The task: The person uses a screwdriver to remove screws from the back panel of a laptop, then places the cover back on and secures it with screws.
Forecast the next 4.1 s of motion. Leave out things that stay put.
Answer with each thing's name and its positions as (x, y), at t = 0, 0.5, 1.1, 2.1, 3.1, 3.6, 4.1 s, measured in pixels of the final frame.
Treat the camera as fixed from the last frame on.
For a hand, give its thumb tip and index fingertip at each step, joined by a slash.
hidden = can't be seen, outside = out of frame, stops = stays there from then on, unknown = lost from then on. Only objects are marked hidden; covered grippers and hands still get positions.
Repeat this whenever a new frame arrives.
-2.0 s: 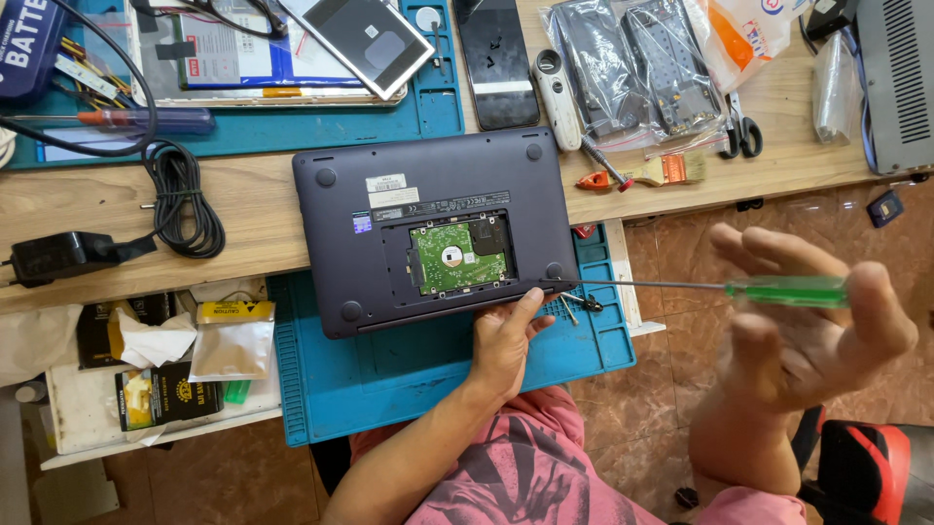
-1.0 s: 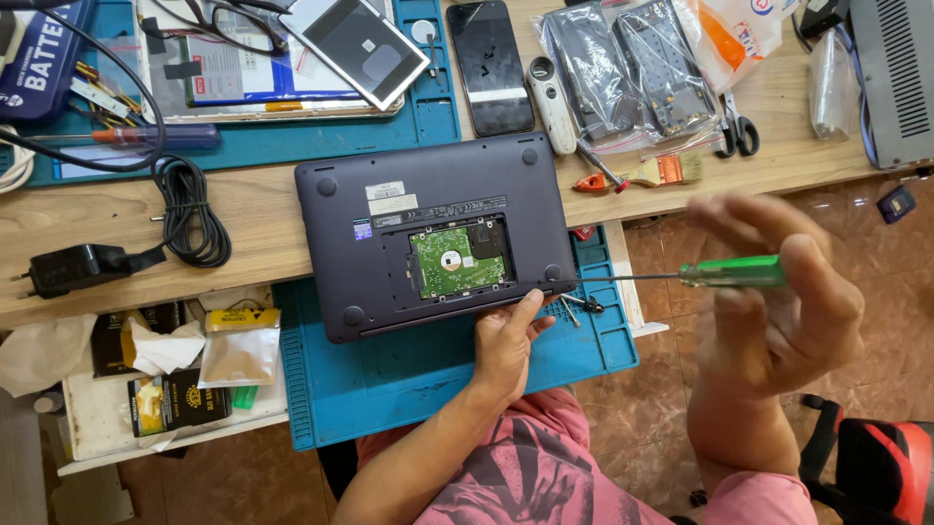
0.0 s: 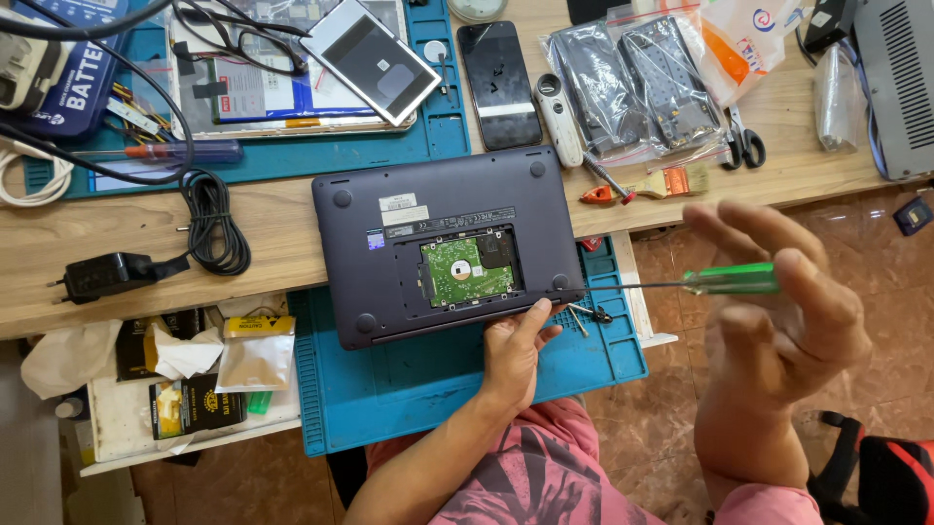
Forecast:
long green-handled screwdriver: (711, 281) (715, 289) (705, 284) (700, 278) (717, 291) (726, 269) (846, 271)
left hand: (547, 303)/(548, 283) (548, 305)/(548, 283) (548, 303)/(548, 286) (547, 305)/(548, 285) (547, 304)/(549, 287) (546, 305)/(548, 287) (549, 354)/(562, 355)
right hand: (742, 300)/(787, 264) (755, 311)/(797, 272) (743, 300)/(776, 273) (732, 307)/(774, 264) (709, 289)/(801, 289) (726, 276)/(809, 245) (864, 269)/(845, 264)

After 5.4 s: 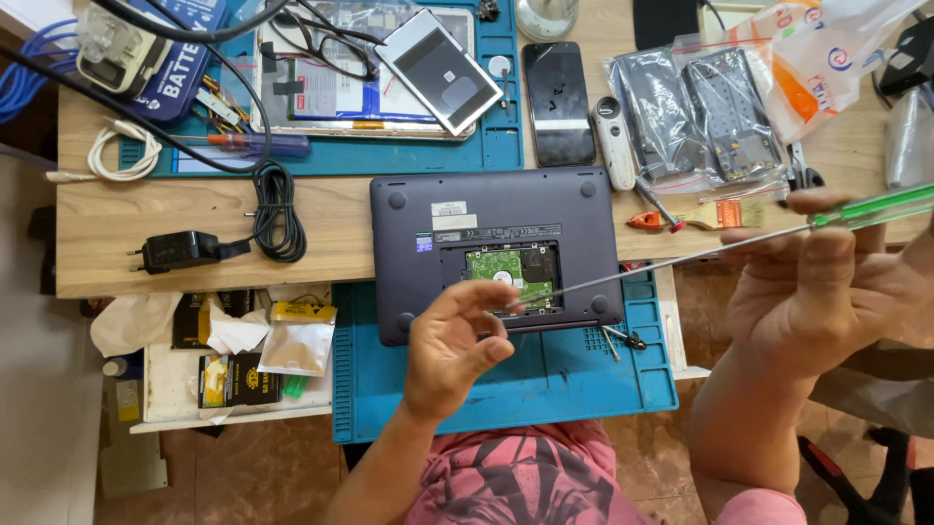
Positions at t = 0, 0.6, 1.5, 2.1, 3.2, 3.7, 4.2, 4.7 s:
long green-handled screwdriver: (846, 214) (759, 50) (704, 56) (674, 33) (677, 33) (683, 39) (726, 20) (724, 15)
left hand: (507, 342)/(507, 290) (439, 268)/(396, 198) stops
right hand: (837, 231)/(919, 195) (737, 67)/outside (659, 80)/(753, 4) (685, 43)/outside (652, 56)/outside (643, 60)/(704, 8) (690, 14)/outside (685, 20)/outside

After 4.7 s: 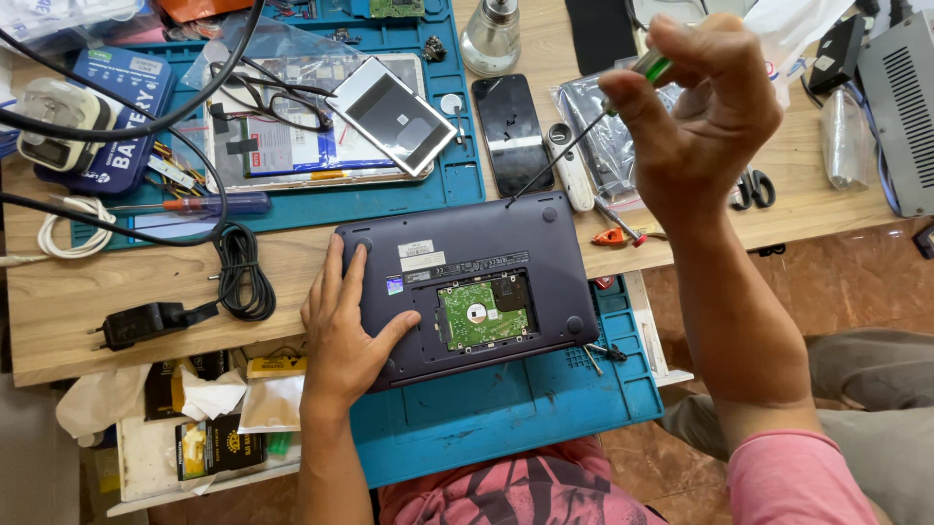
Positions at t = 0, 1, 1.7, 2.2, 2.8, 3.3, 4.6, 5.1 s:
long green-handled screwdriver: (647, 69) (621, 83) (681, 89) (883, 144) (904, 156) (931, 236) (867, 294) (856, 368)
left hand: (414, 313)/(363, 245) (417, 314)/(366, 246) (501, 131)/(503, 117) (520, 117)/(510, 120) (527, 100)/(517, 105) (558, 266)/(554, 256) (562, 380)/(543, 301) (567, 354)/(574, 337)
right hand: (612, 75)/(654, 47) (618, 88)/(642, 45) (651, 110)/(715, 46) (861, 152)/outside (889, 160)/outside outside/(906, 222) (869, 301)/outside (838, 363)/outside

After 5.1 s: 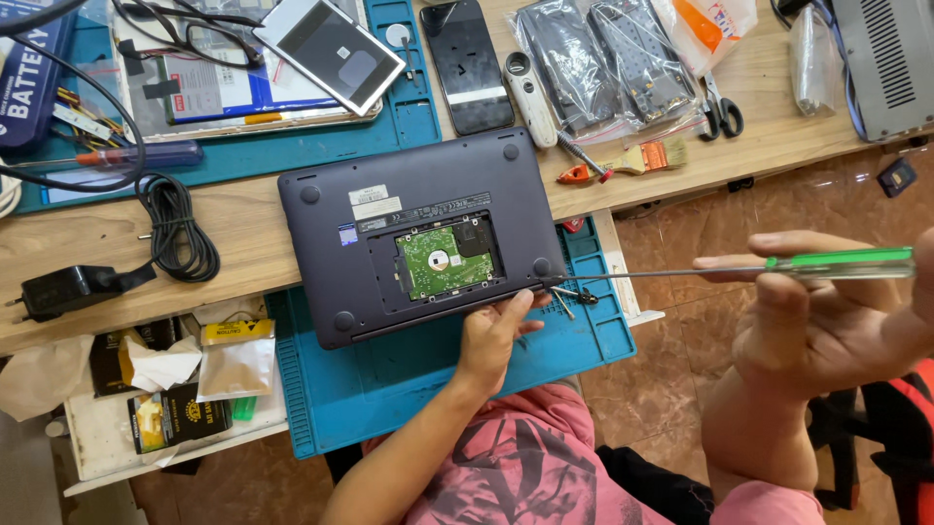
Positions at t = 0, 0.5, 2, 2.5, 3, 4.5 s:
long green-handled screwdriver: (806, 265) (753, 242) (685, 268) (669, 251) (663, 258) (860, 100)
right hand: (788, 266)/outside (733, 250)/(851, 214) (668, 261)/(763, 267) (711, 265)/(736, 223) (702, 269)/(721, 239) (883, 107)/outside

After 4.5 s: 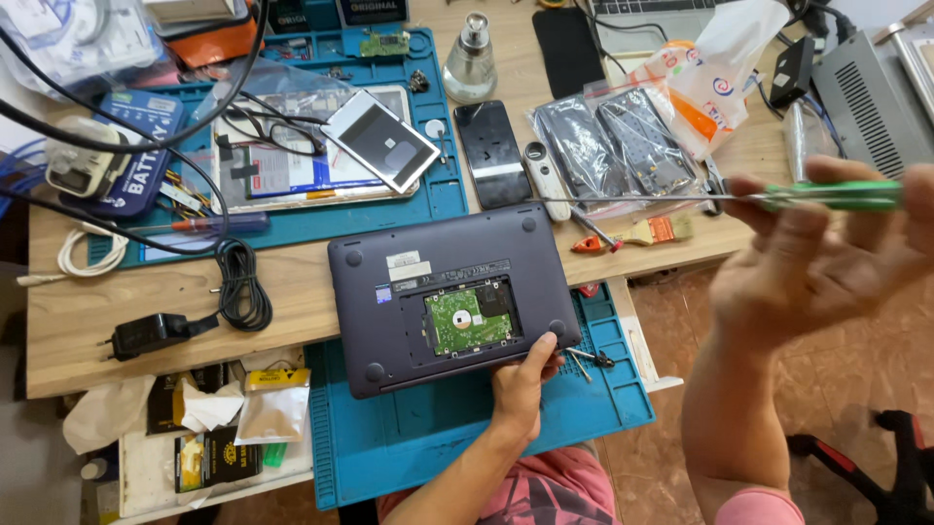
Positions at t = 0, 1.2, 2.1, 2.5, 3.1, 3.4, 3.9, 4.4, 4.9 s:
long green-handled screwdriver: (806, 195) (751, 190) (609, 259) (619, 287) (458, 354) (443, 350) (340, 416) (303, 438) (311, 418)
left hand: (551, 338)/(556, 343) (444, 291)/(435, 266) (350, 347)/(351, 333) (380, 412)/(392, 410) (389, 382)/(383, 365) stops
right hand: (825, 201)/(916, 178) (764, 187)/(767, 182) (595, 272)/(675, 225) (611, 285)/(657, 264) (463, 346)/(477, 344) (450, 345)/(462, 339) (380, 428)/(340, 412) (340, 469)/(301, 428) (334, 463)/(321, 411)

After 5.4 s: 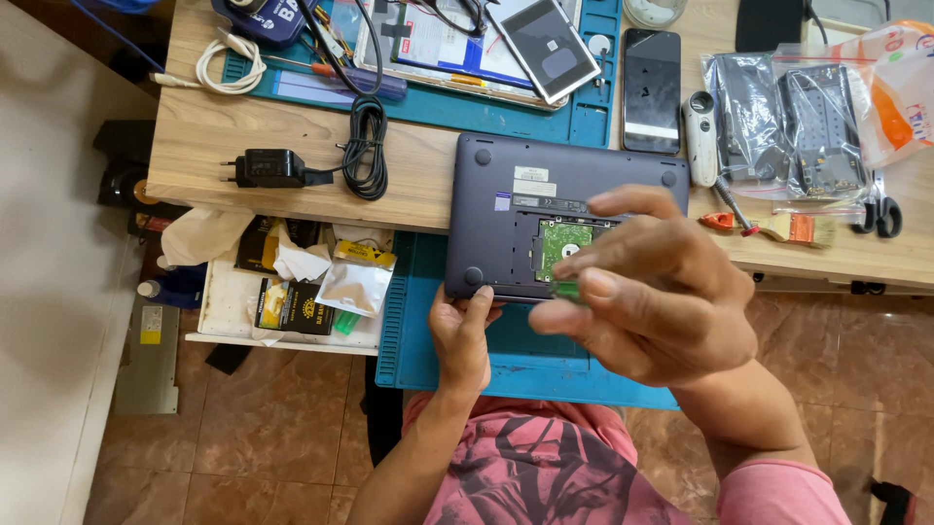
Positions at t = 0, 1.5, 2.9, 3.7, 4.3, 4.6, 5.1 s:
long green-handled screwdriver: (565, 289) (562, 294) outside outside outside outside outside
left hand: (488, 291)/(477, 273) (486, 295)/(480, 272) (490, 270)/(473, 253) (606, 216)/(604, 188) (686, 150)/(691, 139) (671, 172)/(679, 163) (646, 198)/(657, 192)
right hand: (540, 314)/(593, 287) (576, 290)/(590, 280) (931, 96)/outside outside outside outside outside

